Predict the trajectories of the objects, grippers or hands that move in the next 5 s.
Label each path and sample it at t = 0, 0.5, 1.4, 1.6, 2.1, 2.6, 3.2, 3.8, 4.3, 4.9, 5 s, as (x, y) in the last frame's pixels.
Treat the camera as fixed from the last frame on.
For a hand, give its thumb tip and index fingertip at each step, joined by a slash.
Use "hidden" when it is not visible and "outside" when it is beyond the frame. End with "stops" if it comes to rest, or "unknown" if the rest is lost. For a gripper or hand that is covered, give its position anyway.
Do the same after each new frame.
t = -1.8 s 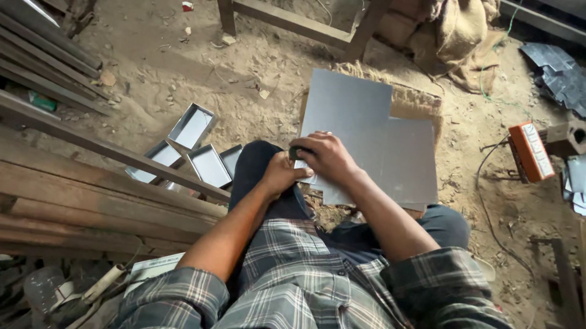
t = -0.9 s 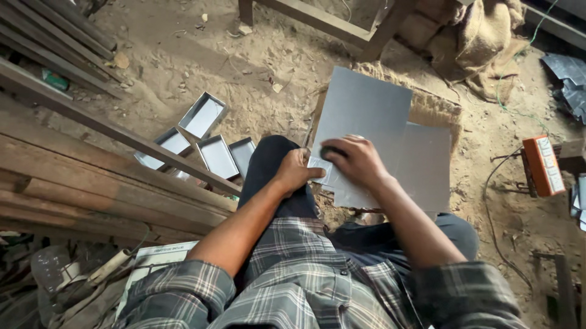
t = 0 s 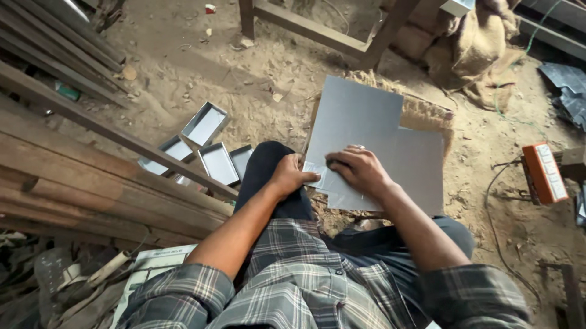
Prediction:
rectangular grey metal sheet: (353, 137) (369, 143) (404, 155) (415, 162) (508, 184) (571, 328) outside outside outside stops
small square metal template: (315, 174) (317, 179) (319, 177) (322, 184) (338, 180) (340, 169) (343, 178) (347, 178) (344, 176) (355, 184) (347, 182)
round green disc: (335, 163) (386, 183) hidden hidden hidden hidden hidden hidden hidden hidden hidden
left hand: (319, 177)/(317, 167) (328, 177)/(319, 169) (328, 172)/(328, 169) (334, 181)/(334, 178) (348, 182)/(352, 174) (349, 166)/(350, 158) (352, 175)/(351, 166) (356, 176)/(354, 166) (352, 173)/(350, 164) (363, 182)/(362, 168) (353, 182)/(349, 165)
right hand: (331, 165)/(327, 156) (390, 177)/(388, 164) (433, 180)/(407, 179) (425, 177)/(411, 184) (449, 219)/(438, 214) outside outside outside outside (477, 233)/(485, 224) (460, 216)/(470, 207)

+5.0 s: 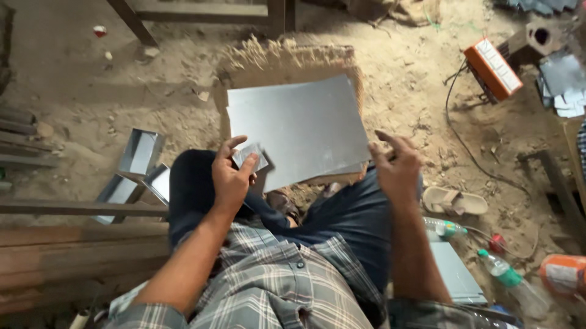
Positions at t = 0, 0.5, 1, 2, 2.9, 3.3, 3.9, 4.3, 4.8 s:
rectangular grey metal sheet: (299, 130) (282, 137) (281, 134) (280, 128) (283, 130) (281, 129) (277, 132) (277, 130) (271, 132)
small square metal template: (250, 159) (225, 151) (225, 149) (226, 145) (228, 142) (222, 140) (215, 141) stops
left hand: (254, 157)/(246, 141) (231, 153)/(221, 140) (231, 152)/(218, 139) (231, 149)/(220, 136) (236, 150)/(223, 136) (233, 150)/(223, 136) (226, 149)/(211, 134) (232, 154)/(210, 139) (232, 154)/(209, 134)
right hand: (373, 146)/(381, 133) (353, 147)/(362, 136) (330, 169)/(353, 141) (320, 167)/(354, 141) (316, 169)/(345, 136) (325, 162)/(355, 134) (323, 169)/(344, 138) (330, 161)/(349, 134) (335, 156)/(350, 133)

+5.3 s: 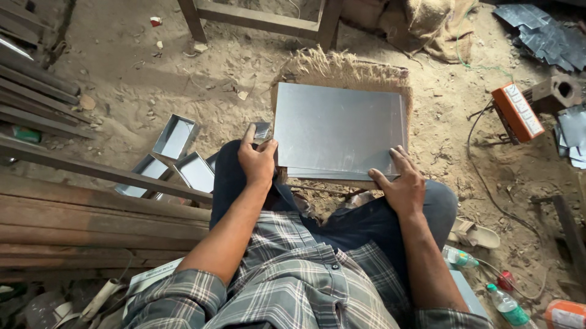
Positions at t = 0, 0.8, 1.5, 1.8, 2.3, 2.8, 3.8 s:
small square metal template: (260, 131) (277, 157) (284, 159) stops
left hand: (275, 141)/(254, 124) (277, 154)/(263, 139) (277, 156)/(275, 156) (279, 157)/(277, 157) (274, 152)/(276, 152) (277, 180)/(270, 139) (277, 176)/(278, 147)

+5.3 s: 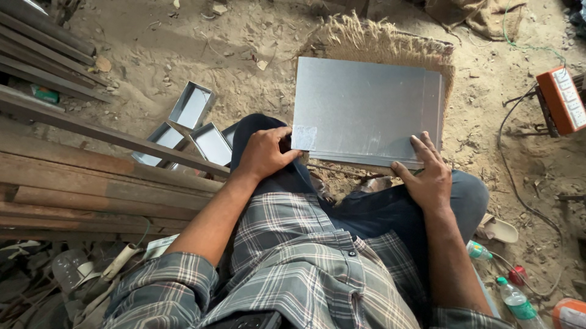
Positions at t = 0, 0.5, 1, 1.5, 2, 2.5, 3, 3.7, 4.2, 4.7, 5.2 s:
round green disc: hidden hidden hidden hidden (374, 188) (342, 148) (324, 128) (325, 131) (326, 131) (325, 127) (333, 133)
left hand: (300, 151)/(293, 131) (300, 151)/(294, 130) (300, 152)/(294, 132) (295, 149)/(283, 131) (304, 137)/(290, 133) (305, 141)/(296, 134) stops
right hand: (393, 164)/(414, 137) (393, 165)/(414, 137) (393, 165)/(415, 138) (412, 164)/(432, 148) (368, 198)/(373, 164) (336, 154)/(348, 132) (319, 128)/(328, 113) (321, 128)/(325, 115) (324, 127)/(327, 116) (322, 124)/(326, 111) (329, 134)/(339, 122)

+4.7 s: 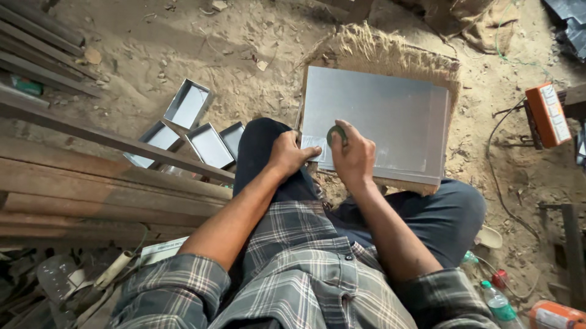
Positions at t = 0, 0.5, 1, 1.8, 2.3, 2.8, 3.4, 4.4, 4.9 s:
round green disc: (337, 137) (346, 143) (323, 131) (311, 131) (301, 130) (295, 132) (294, 132) (327, 158) (340, 184)
right hand: (335, 134)/(339, 122) (342, 145)/(351, 132) (323, 133)/(331, 129) (308, 135)/(316, 128) (302, 135)/(311, 129) (295, 135)/(305, 129) (293, 134)/(302, 129) (324, 155)/(329, 165) (333, 184)/(335, 185)

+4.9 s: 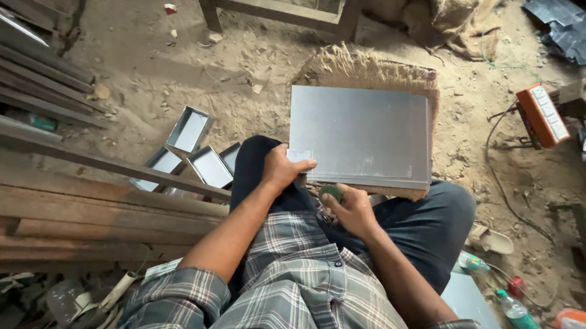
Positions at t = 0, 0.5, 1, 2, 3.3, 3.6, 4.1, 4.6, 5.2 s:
rectangular grey metal sheet: (351, 133) (358, 134) (351, 118) (346, 119) (341, 118) (339, 117) (335, 114) stops
small square metal template: (300, 161) (297, 169) (315, 191) (292, 149) (292, 148) (290, 150) (291, 151) (293, 151) (302, 154)
round green disc: (331, 195) (349, 181) (402, 165) (393, 160) (385, 162) (384, 160) (384, 149) (380, 158) (379, 157)
left hand: (313, 162)/(303, 155) (302, 163)/(305, 162) (321, 184)/(321, 186) (296, 143)/(293, 149) (295, 149)/(287, 138) (296, 151)/(294, 149) (296, 150)/(291, 143) (286, 142)/(280, 142) (295, 150)/(287, 155)
right hand: (323, 195)/(326, 196) (355, 180)/(342, 184) (408, 164)/(397, 161) (398, 156)/(386, 158) (390, 158)/(385, 155) (391, 157)/(386, 149) (392, 144)/(388, 138) (387, 153)/(382, 148) (386, 152)/(380, 149)

